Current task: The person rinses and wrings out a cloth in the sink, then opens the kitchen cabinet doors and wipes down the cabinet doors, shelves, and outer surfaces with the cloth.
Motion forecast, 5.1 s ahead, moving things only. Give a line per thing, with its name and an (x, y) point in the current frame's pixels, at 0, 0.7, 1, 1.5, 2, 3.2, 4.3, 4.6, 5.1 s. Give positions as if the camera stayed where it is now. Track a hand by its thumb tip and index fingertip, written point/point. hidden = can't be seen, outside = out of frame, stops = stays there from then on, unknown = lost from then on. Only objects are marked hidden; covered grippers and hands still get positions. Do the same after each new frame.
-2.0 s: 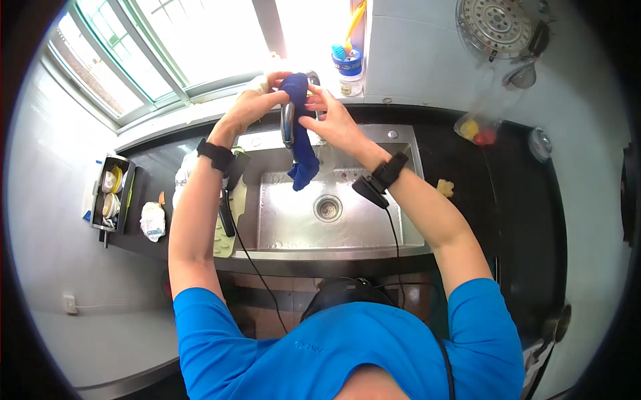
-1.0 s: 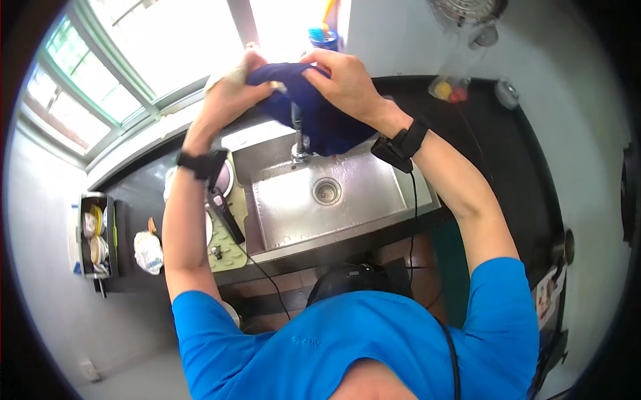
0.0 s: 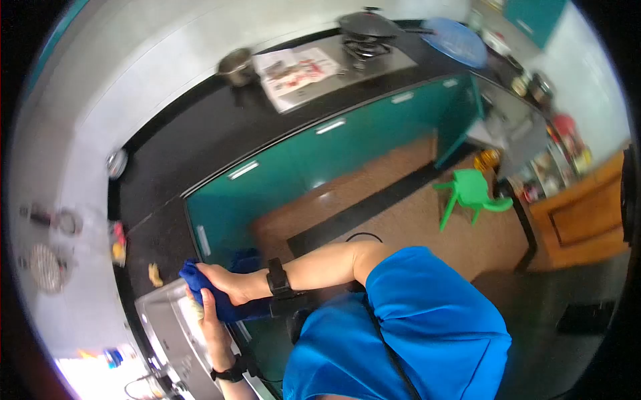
blue cloth: (220, 295) (422, 230) (499, 201) (530, 186) (530, 167) (498, 76) (516, 107) (520, 115) (487, 119)
left hand: (201, 290)/(195, 275) (418, 214)/(417, 198) (499, 196)/(491, 184) (497, 151)/(491, 150) (481, 102)/(478, 102) (473, 113)/(471, 115) (530, 158)/(530, 165) (496, 140)/(498, 145) (485, 160)/(482, 163)
right hand: (192, 265)/(190, 284) (437, 220)/(445, 199) (501, 222)/(512, 200) (540, 184)/(535, 180) (539, 167)/(536, 167) (503, 76)/(498, 73) (554, 155)/(554, 159) (516, 116)/(515, 121) (491, 129)/(487, 126)

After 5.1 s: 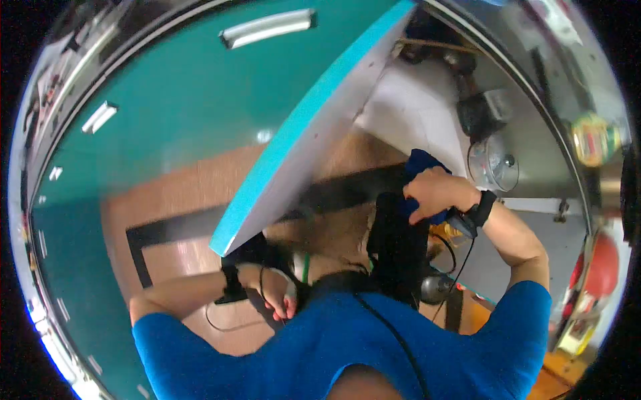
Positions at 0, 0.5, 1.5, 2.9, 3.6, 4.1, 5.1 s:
blue cloth: (425, 175) (478, 175) (426, 70) (408, 172) (374, 261) (378, 95) (371, 126)
teal cabinet door with grey back: (306, 145) (306, 145) (335, 161) (349, 186) (377, 155) (295, 105) (268, 103)
left hand: (286, 317)/(281, 315) (253, 273)/(239, 248) (319, 275)/(294, 243) (332, 280)/(319, 255) (278, 268)/(276, 254) (193, 241)/(192, 235) (192, 285)/(195, 292)
right hand: (415, 217)/(414, 196) (552, 110)/(561, 83) (438, 44)/(452, 36) (414, 149)/(425, 135) (351, 284)/(369, 278) (373, 89)/(387, 78) (367, 121)/(375, 116)

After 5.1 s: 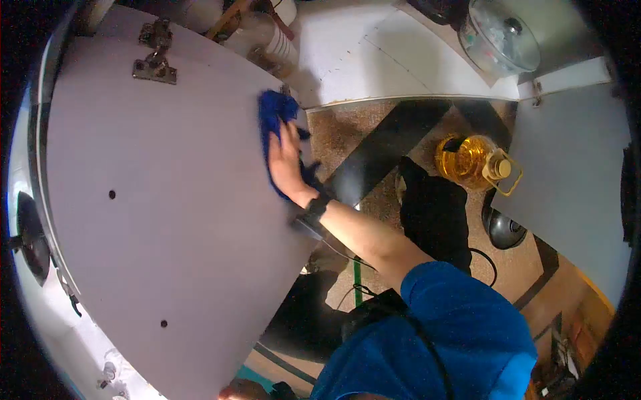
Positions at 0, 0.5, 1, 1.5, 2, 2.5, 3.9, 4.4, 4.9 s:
blue cloth: (280, 130) (313, 135) (327, 230) (255, 392) outside outside outside (79, 192) (181, 311)
teal cabinet door with grey back: (175, 200) (186, 233) (196, 267) outside outside outside outside (269, 307) (305, 262)
left hand: (223, 379)/(225, 384) (243, 391)/(240, 399) (223, 387)/(219, 375) outside/(210, 386) outside outside outside (65, 192)/(41, 166) (177, 308)/(117, 293)
right hand: (269, 131)/(277, 112) (309, 125)/(317, 126) (316, 223)/(317, 219) (242, 381)/(236, 387) outside outside unknown

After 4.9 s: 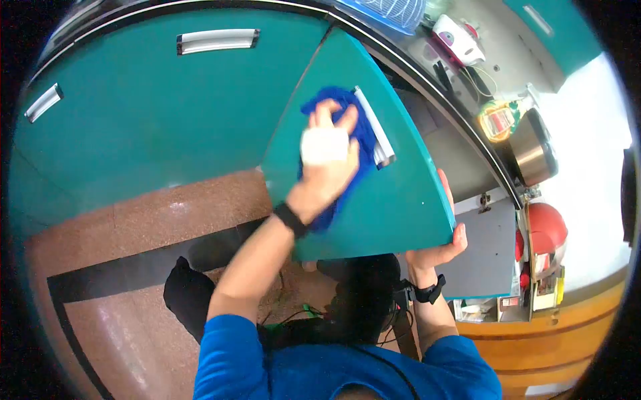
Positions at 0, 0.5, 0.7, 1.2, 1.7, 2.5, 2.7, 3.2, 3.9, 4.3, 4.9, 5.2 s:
blue cloth: (343, 140) (354, 165) (338, 123) (414, 210) (333, 121) (335, 212) (354, 233) (326, 235) (286, 229) (300, 163) (276, 212) (280, 176)
teal cabinet door with grey back: (356, 175) (364, 178) (365, 185) (352, 185) (359, 183) (357, 173) (353, 173) (351, 180) (364, 189) (353, 183) (370, 173) (355, 161)
left hand: (348, 137)/(352, 109) (357, 145)/(373, 128) (354, 136)/(367, 113) (416, 242)/(426, 215) (358, 120)/(340, 98) (389, 194)/(403, 139) (409, 232)/(442, 184) (329, 230)/(316, 215) (280, 218)/(277, 219) (318, 149)/(304, 137) (271, 201)/(271, 204) (289, 168)/(281, 160)
right hand: (468, 221)/(439, 170) (476, 217)/(444, 170) (478, 220)/(446, 171) (478, 226)/(447, 176) (474, 228)/(442, 174) (477, 219)/(446, 175) (478, 222)/(449, 177) (468, 215)/(440, 174) (467, 226)/(449, 193) (462, 220)/(445, 190) (481, 222)/(481, 207) (477, 235)/(482, 215)

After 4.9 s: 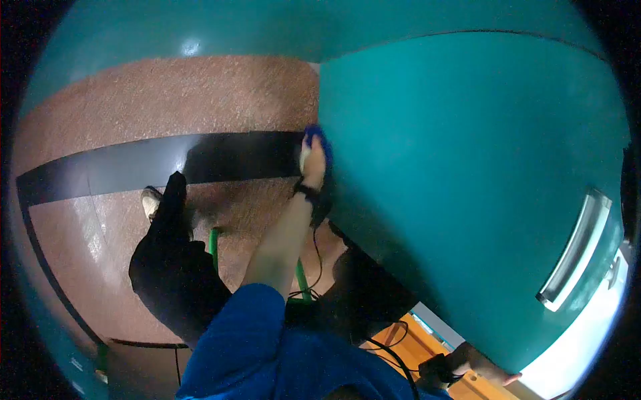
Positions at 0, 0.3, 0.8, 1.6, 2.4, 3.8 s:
blue cloth: (317, 148) (377, 145) (487, 72) (325, 144) (315, 217) (302, 49)
teal cabinet door with grey back: (466, 185) (473, 176) (477, 170) (450, 169) (479, 195) (495, 172)
left hand: (317, 132)/(313, 130) (401, 143)/(391, 118) (501, 87)/(521, 58) (326, 122)/(324, 122) (308, 183)/(328, 191) (300, 23)/(339, 32)
right hand: (521, 365)/(530, 341) (511, 372)/(525, 350) (517, 363)/(530, 333) (519, 355)/(529, 324) (523, 339)/(531, 298) (429, 290)/(424, 292)

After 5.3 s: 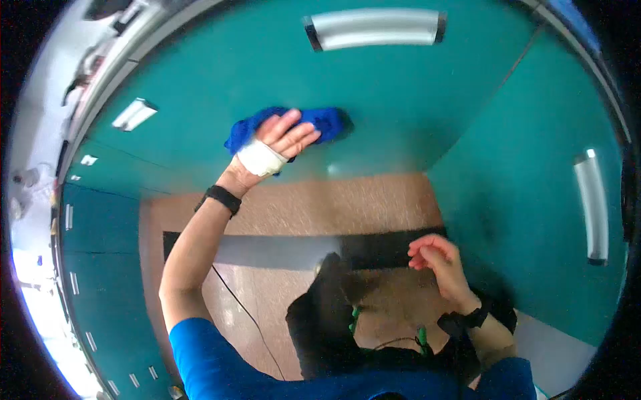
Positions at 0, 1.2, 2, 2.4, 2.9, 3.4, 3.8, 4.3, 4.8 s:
blue cloth: (280, 127) (425, 154) (299, 174) (252, 194) (173, 220) (190, 259) (261, 259) (398, 337) (548, 376)
teal cabinet door with white back: (376, 95) (376, 95) (376, 95) (376, 95) (354, 93) (449, 180) (501, 215) (502, 215) (502, 205)
left hand: (279, 133)/(305, 120) (428, 162)/(442, 152) (298, 173)/(315, 171) (247, 197)/(254, 177) (157, 217)/(153, 190) (168, 250)/(170, 235) (242, 247)/(246, 234) (395, 325)/(406, 304) unknown
right hand: (424, 244)/(413, 244) (464, 240)/(454, 240) (422, 220)/(411, 215) (310, 64)/(318, 26) (293, 16)/(300, 12) (517, 191)/(457, 193) unknown

